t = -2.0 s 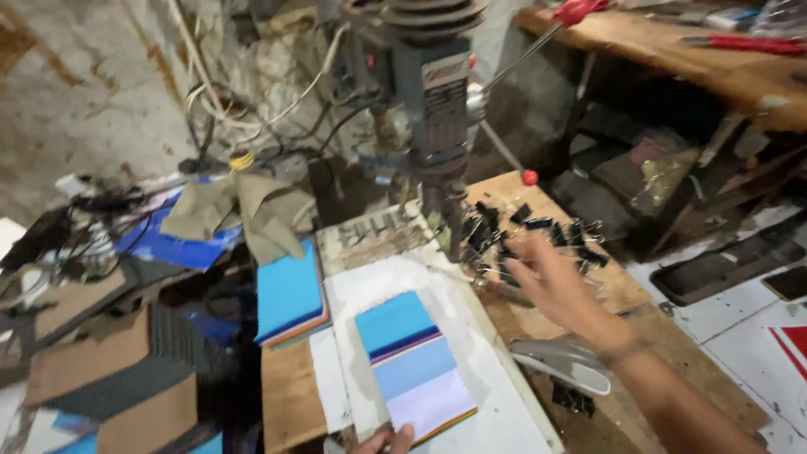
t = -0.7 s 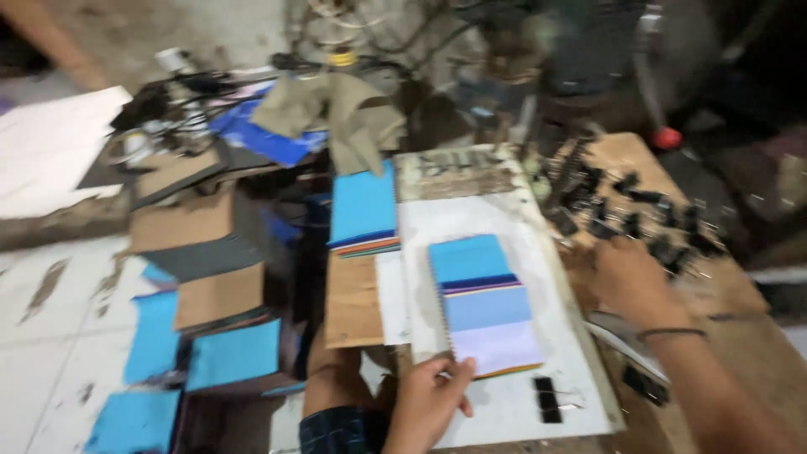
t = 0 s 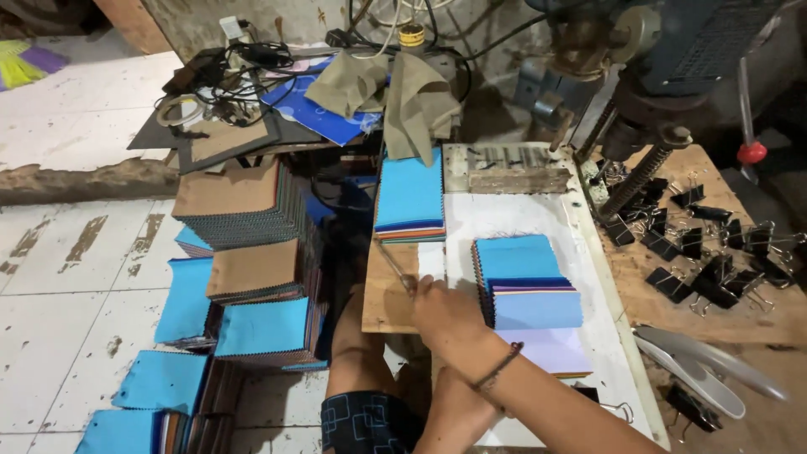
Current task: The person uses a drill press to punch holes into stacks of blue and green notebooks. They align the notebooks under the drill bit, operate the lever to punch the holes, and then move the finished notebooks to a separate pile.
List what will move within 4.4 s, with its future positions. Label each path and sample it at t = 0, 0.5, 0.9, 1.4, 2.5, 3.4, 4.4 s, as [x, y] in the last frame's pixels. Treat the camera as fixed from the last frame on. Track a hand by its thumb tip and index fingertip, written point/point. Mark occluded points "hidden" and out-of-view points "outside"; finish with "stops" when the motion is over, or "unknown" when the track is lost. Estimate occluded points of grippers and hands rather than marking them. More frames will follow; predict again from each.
screwdriver with brown handle: [406, 280] [424, 286] stops
large black binder clip: [593, 402] [593, 402] [599, 411] [570, 441] [518, 418] [550, 381] [546, 391]
left hand: [503, 373]/[496, 381] [517, 360]/[513, 389] [516, 359]/[509, 386] [517, 356]/[512, 385] [518, 357]/[506, 384] [522, 359]/[504, 392] [515, 363]/[494, 392]
right hand: [426, 310]/[428, 281] [622, 391]/[645, 413] [606, 413]/[614, 434] outside [519, 428]/[491, 451] [531, 376]/[519, 432] [535, 426]/[523, 453]

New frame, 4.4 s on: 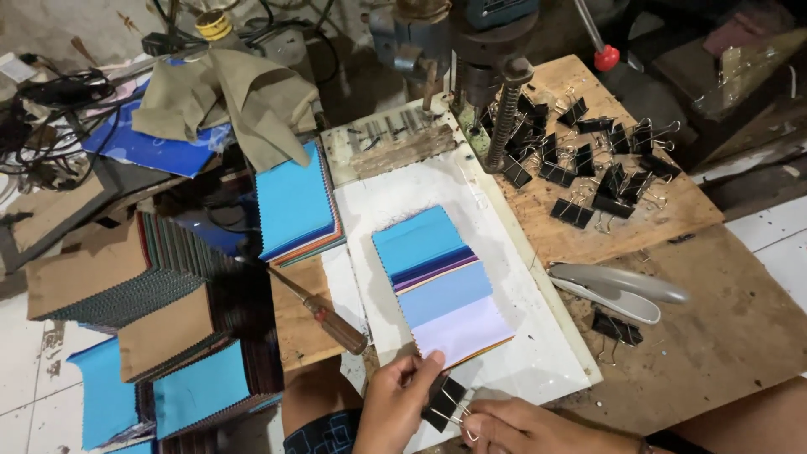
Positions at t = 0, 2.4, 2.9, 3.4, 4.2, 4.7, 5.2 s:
blue fabric swatch stack with punched holes: [298, 206] [286, 204] [290, 230] stops
large black binder clip: [445, 404] hidden [444, 365] [444, 365] [415, 384] [404, 376] [361, 299]
left hand: [439, 353]/[425, 392] [298, 251]/[302, 233] [327, 293]/[317, 247] [423, 343]/[431, 322] [391, 364]/[390, 323] [457, 386]/[426, 359] [407, 335]/[380, 290]

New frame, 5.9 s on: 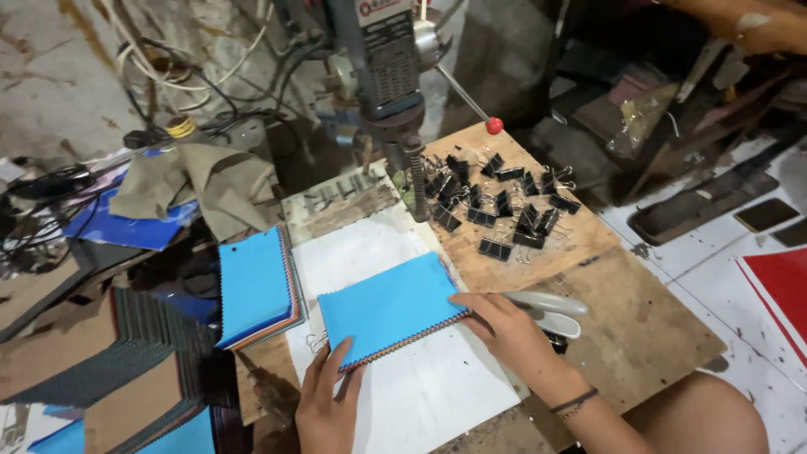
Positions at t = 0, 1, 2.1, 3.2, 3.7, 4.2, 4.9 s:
blue-covered fabric swatch stack with lavender inner sheets: [392, 309] [376, 242] [373, 235] [375, 235] stops
large black binder clip: [317, 340] [309, 269] [314, 256] [309, 262] [314, 260] stops
left hand: [362, 371]/[351, 344] [350, 289]/[340, 265] [351, 279]/[337, 254] [349, 283]/[346, 261] [351, 282]/[341, 257] [415, 250]/[376, 217] [425, 239]/[399, 203]
right hand: [463, 325]/[452, 301] [440, 249]/[436, 229] [440, 224]/[436, 215] [439, 238]/[434, 219] [432, 243]/[430, 223] [445, 225]/[450, 198] outside

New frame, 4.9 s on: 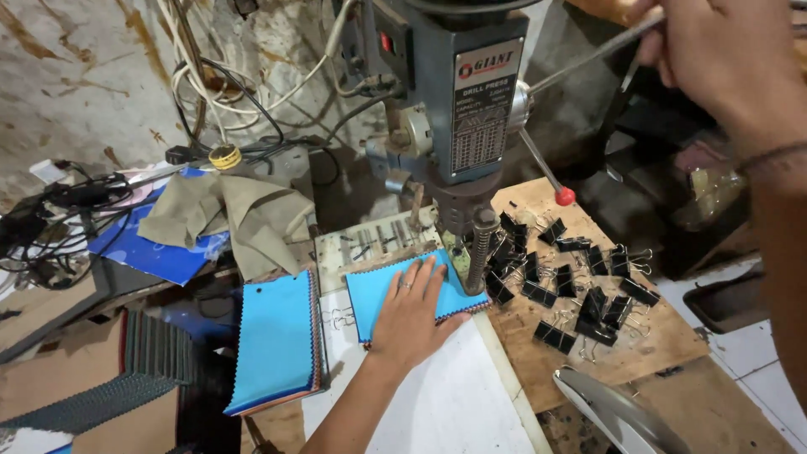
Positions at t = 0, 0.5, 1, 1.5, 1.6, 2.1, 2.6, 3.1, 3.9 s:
drill press feed lever with red knobs: [598, 53] [579, 147] [559, 161] [548, 162] [545, 162] [537, 155] [525, 126] [544, 28] [591, 73]
right hand: outside/[645, 45] [629, 168]/[620, 174] [582, 194]/[588, 199] [564, 195]/[571, 201] [557, 192]/[566, 199] [536, 172]/[555, 126] [537, 85]/[563, 36] outside [706, 5]/[658, 31]

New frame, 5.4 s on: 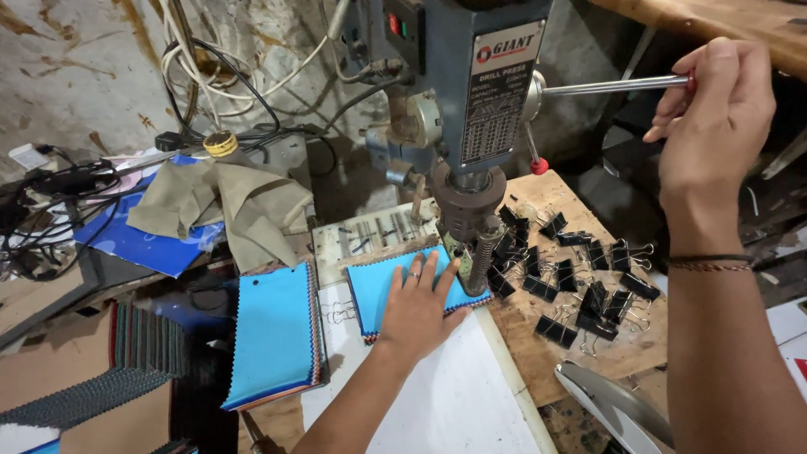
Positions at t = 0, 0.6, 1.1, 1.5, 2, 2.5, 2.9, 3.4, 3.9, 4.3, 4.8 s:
drill press feed lever with red knobs: [615, 86] [616, 94] [615, 98] [614, 104] [612, 110] [609, 115] [608, 117] [607, 119] [607, 119] [606, 120] [576, 110]
right hand: [725, 47]/[688, 69] [727, 63]/[693, 79] [722, 75]/[691, 88] [718, 83]/[687, 96] [712, 96]/[684, 106] [707, 109]/[681, 114] [704, 116]/[679, 119] [702, 120]/[677, 123] [700, 122]/[677, 125] [679, 121]/[666, 134] [561, 76]/[584, 158]

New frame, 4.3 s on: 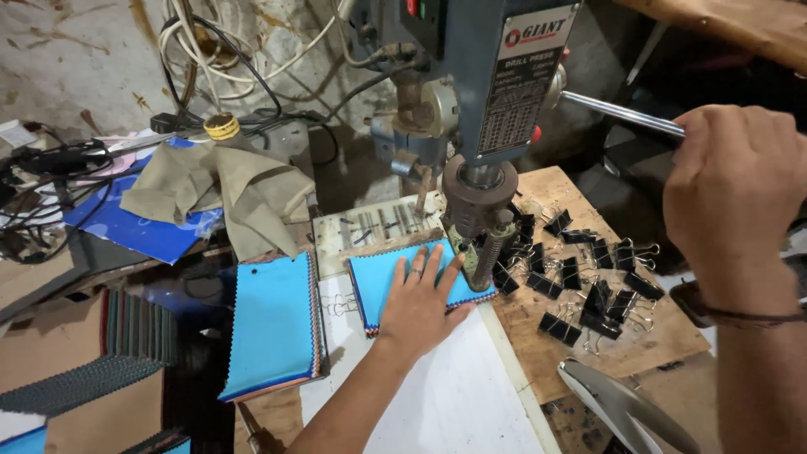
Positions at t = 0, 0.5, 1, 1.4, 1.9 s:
drill press feed lever with red knobs: [627, 113] [598, 102] [624, 108] [630, 105] [625, 117]
right hand: [704, 117]/[688, 130] [587, 64]/[601, 152] [560, 69]/[536, 81] [606, 11]/outside [596, 49]/outside

